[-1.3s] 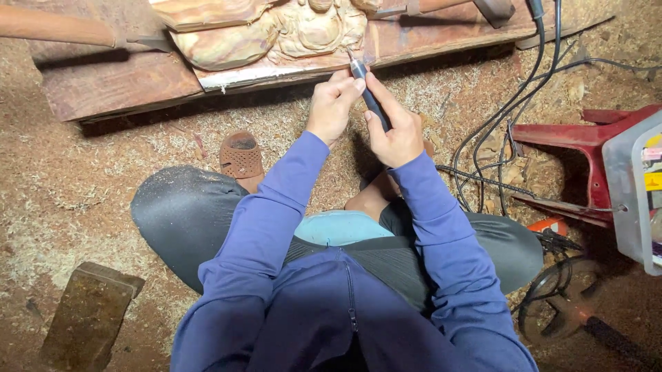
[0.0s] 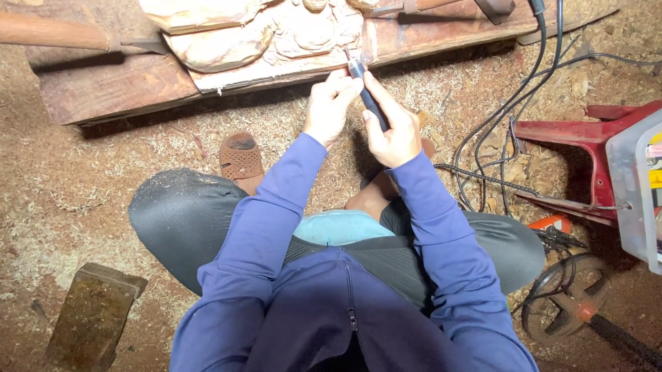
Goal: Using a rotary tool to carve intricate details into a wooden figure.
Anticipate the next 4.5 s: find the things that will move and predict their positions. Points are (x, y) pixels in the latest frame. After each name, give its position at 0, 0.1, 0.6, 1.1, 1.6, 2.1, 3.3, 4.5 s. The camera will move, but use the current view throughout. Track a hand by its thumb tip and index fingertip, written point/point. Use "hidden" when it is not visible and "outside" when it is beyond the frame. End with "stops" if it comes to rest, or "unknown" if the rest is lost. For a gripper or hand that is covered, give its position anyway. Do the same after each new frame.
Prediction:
dark rotary carving handpiece: (368, 94) (370, 93) (371, 95) (369, 95) (366, 92) (370, 94) (372, 94) (384, 101)
left hand: (362, 84)/(367, 91) (363, 83)/(368, 90) (363, 83)/(368, 93) (364, 83)/(368, 91) (359, 82)/(366, 87) (364, 83)/(369, 89) (362, 82)/(362, 94) (381, 88)/(383, 94)
right hand: (367, 109)/(364, 77) (369, 110)/(366, 76) (372, 110)/(369, 77) (371, 110)/(366, 77) (369, 108)/(363, 74) (370, 110)/(365, 77) (370, 106)/(372, 76) (377, 124)/(392, 85)

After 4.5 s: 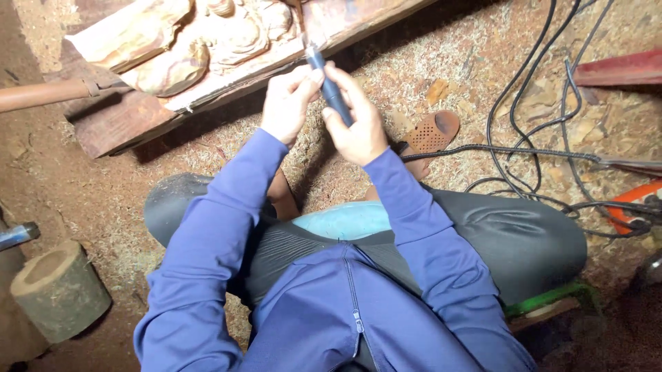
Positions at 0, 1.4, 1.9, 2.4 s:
dark rotary carving handpiece: (329, 87) (331, 67) stops
left hand: (321, 74)/(331, 78) (319, 51)/(312, 77) (320, 53)/(312, 78) (322, 55)/(326, 73)
right hand: (327, 112)/(329, 68) (333, 88)/(320, 44) stops

